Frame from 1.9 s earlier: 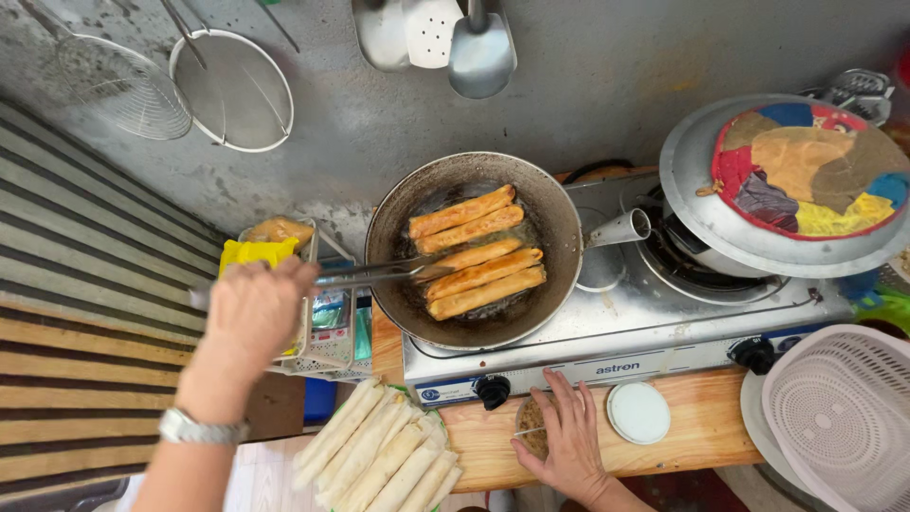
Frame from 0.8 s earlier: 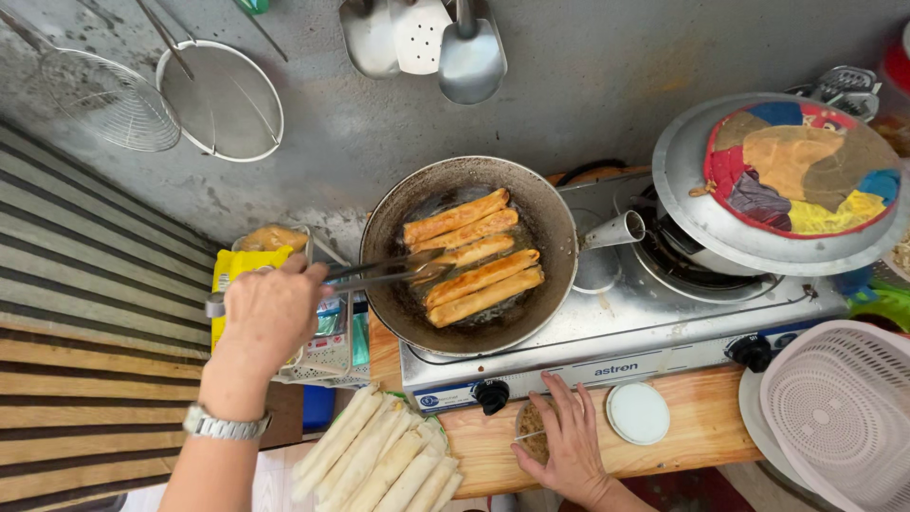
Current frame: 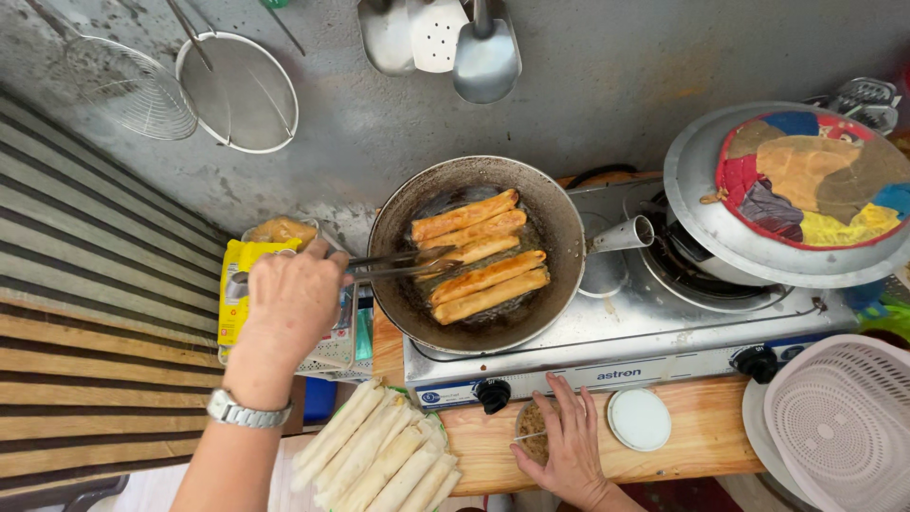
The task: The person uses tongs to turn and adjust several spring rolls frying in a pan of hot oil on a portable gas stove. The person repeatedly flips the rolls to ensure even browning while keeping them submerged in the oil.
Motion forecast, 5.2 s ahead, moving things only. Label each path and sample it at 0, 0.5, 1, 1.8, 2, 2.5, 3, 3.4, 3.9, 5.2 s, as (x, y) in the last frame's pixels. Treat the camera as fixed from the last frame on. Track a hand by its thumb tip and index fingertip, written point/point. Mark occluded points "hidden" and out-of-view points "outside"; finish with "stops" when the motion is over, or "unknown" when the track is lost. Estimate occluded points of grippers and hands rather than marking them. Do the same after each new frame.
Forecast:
metal tongs: (358, 267) (349, 307) (372, 289) (343, 322) (346, 324) (308, 283) (351, 299) (370, 295) (368, 293) (379, 310)
fried spring roll: (488, 277) (488, 277) (474, 274) (473, 274) (477, 269) (465, 273) (469, 275) (477, 266) (467, 275) (472, 266)
left hand: (347, 280)/(336, 271) (341, 319)/(327, 309) (360, 298)/(354, 290) (318, 347)/(316, 328) (323, 346)/(325, 326) (280, 278)/(280, 274) (341, 315)/(329, 301) (354, 306)/(353, 293) (345, 301)/(353, 292) (368, 323)/(363, 310)

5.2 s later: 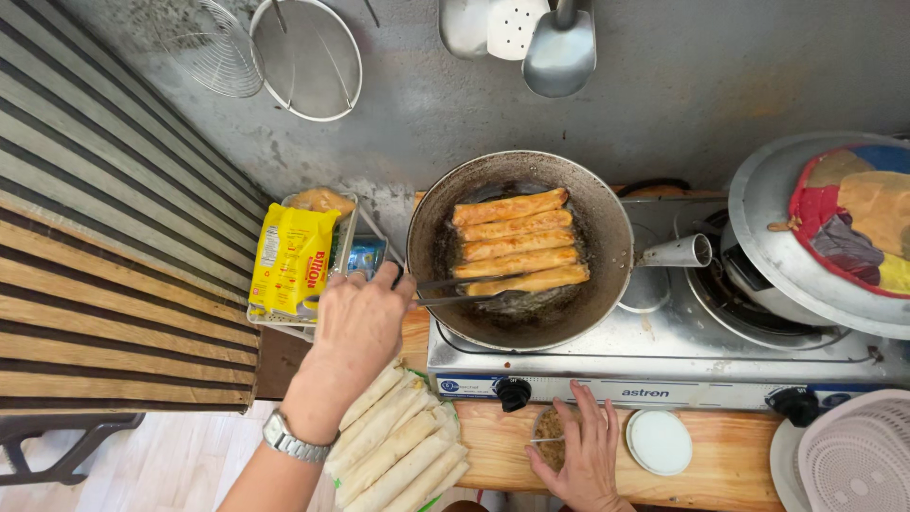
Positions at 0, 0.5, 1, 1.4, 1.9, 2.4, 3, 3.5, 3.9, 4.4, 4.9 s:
metal tongs: (419, 293) (422, 300) (402, 312) (409, 327) (393, 293) (379, 272) (405, 326) (403, 276) (366, 272) (437, 309) (429, 305)
left hand: (407, 305)/(403, 291) (389, 313)/(398, 296) (389, 330)/(383, 310) (374, 350)/(392, 315) (376, 306)/(372, 294) (357, 260)/(347, 278) (373, 354)/(388, 307) (370, 261)/(352, 278) (338, 273)/(320, 276) (409, 329)/(416, 302) (402, 322)/(410, 302)

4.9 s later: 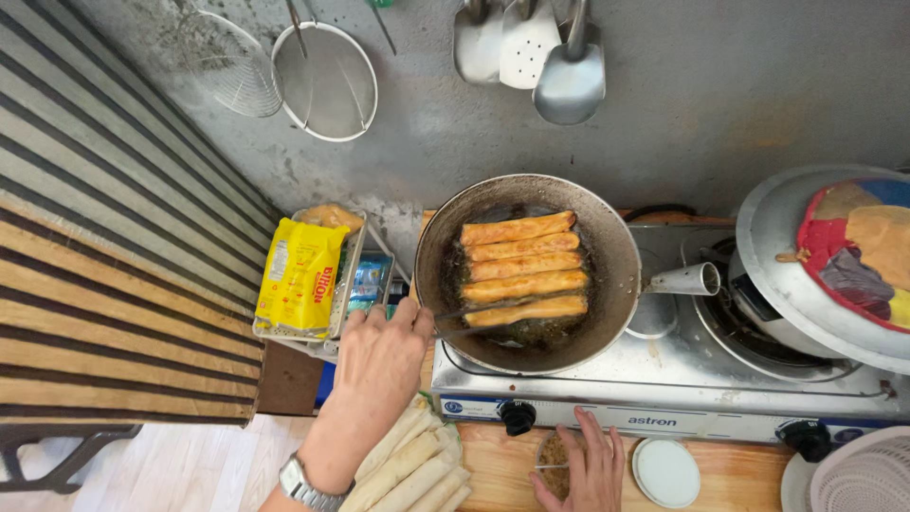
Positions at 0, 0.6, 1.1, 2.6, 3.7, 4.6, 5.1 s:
metal tongs: (438, 326) (420, 262) (425, 261) (418, 308) (438, 316) (434, 255) (437, 262)
fried spring roll: (518, 228) (518, 228) (519, 228) (538, 312) (535, 306) (528, 325) (528, 325)
left hand: (411, 342)/(420, 322) (407, 278)/(400, 249) (392, 287)/(396, 257) (406, 321)/(396, 309) (418, 326)/(418, 312) (420, 267)/(412, 259) (421, 276)/(416, 263)

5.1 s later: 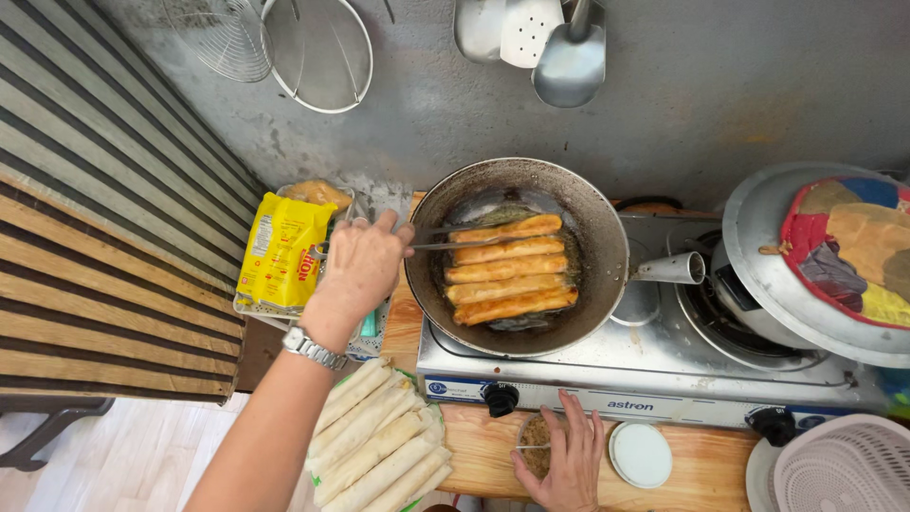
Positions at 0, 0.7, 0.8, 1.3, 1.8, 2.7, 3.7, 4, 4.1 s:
metal tongs: (424, 239) (418, 228) (424, 231) (415, 230) (415, 228) (383, 252) (365, 214) (412, 226) (418, 225)
left hand: (407, 252)/(403, 239) (406, 233)/(399, 226) (411, 238)/(406, 227) (404, 237)/(399, 227) (403, 233)/(399, 222) (353, 270)/(365, 241) (347, 214)/(341, 207) (386, 234)/(392, 220) (392, 233)/(402, 218)

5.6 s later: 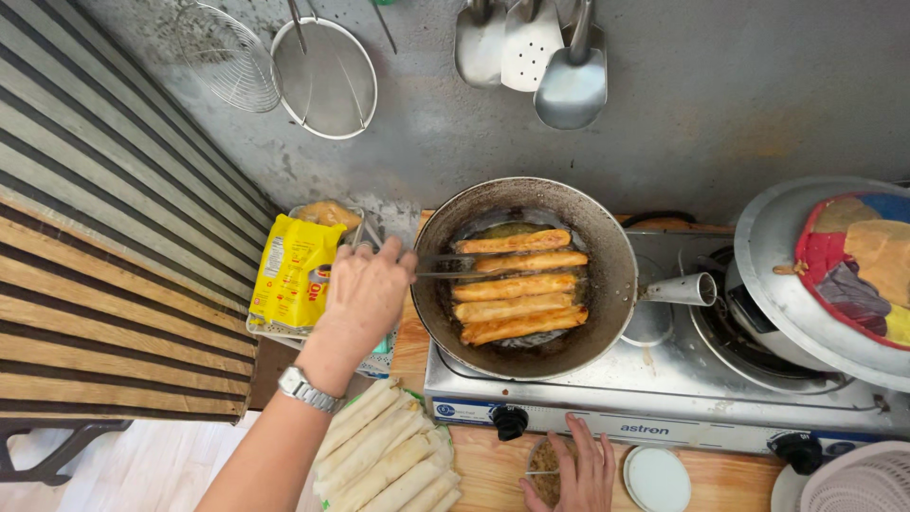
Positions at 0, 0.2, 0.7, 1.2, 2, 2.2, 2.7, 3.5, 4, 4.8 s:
metal tongs: (424, 266) (430, 261) (397, 247) (408, 260) (460, 249) (455, 256) (431, 222) (434, 253) (442, 261) (435, 267)
fried spring roll: (512, 242) (512, 242) (512, 242) (512, 242) (512, 242) (512, 242) (512, 242) (512, 242) (525, 255) (512, 264)
fried spring roll: (530, 262) (545, 258) (511, 261) (508, 267) (534, 263) (554, 255) (511, 219) (510, 243) stops
left hand: (406, 281)/(399, 275) (417, 269)/(413, 262) (382, 247)/(378, 242) (393, 271)/(384, 264) (432, 248)/(438, 248) (441, 260)/(433, 256) (411, 226)/(411, 224) (409, 265)/(411, 255) (421, 269)/(419, 263) (411, 269)/(414, 262)
right hand: (526, 479)/(555, 434) (524, 480)/(555, 435) (521, 478)/(551, 434) (525, 480)/(554, 434) (524, 477)/(553, 433) (525, 479)/(554, 434) (524, 478)/(553, 434) (525, 478)/(556, 432) (524, 479)/(559, 432) (565, 504)/(606, 458)

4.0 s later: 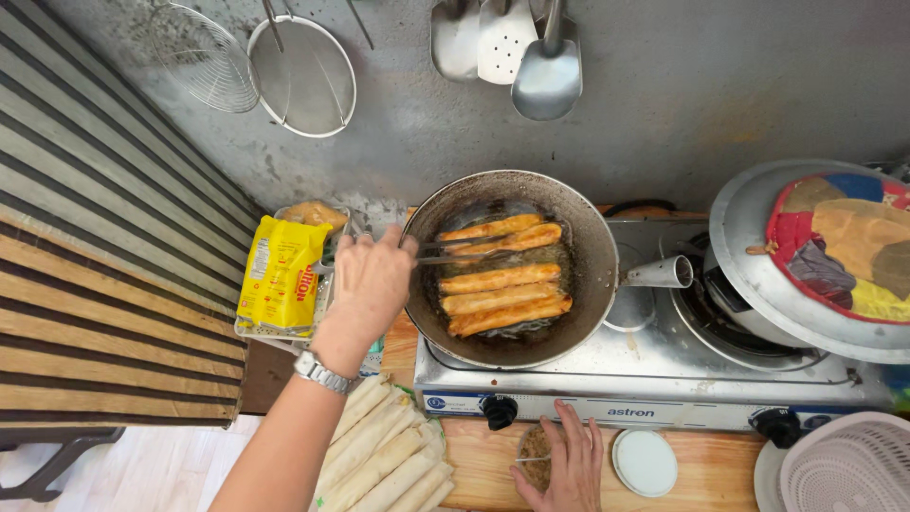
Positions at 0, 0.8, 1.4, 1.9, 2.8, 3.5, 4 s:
metal tongs: (424, 253) (416, 260) (411, 261) (416, 272) (373, 311) (389, 311) (376, 304)
fried spring roll: (505, 243) (492, 253) (490, 259) (499, 259) stops
left hand: (403, 262)/(401, 256) (392, 262)/(395, 256) (384, 271)/(388, 266) (404, 282)/(397, 274) (357, 324)/(356, 307) (379, 335)/(373, 305) (367, 310)/(356, 305)
right hand: (514, 466)/(547, 419) (555, 489)/(593, 442) (666, 511)/(703, 497) (546, 451)/(576, 411) (517, 465)/(548, 413) (515, 458)/(548, 409) (518, 456)/(548, 408)

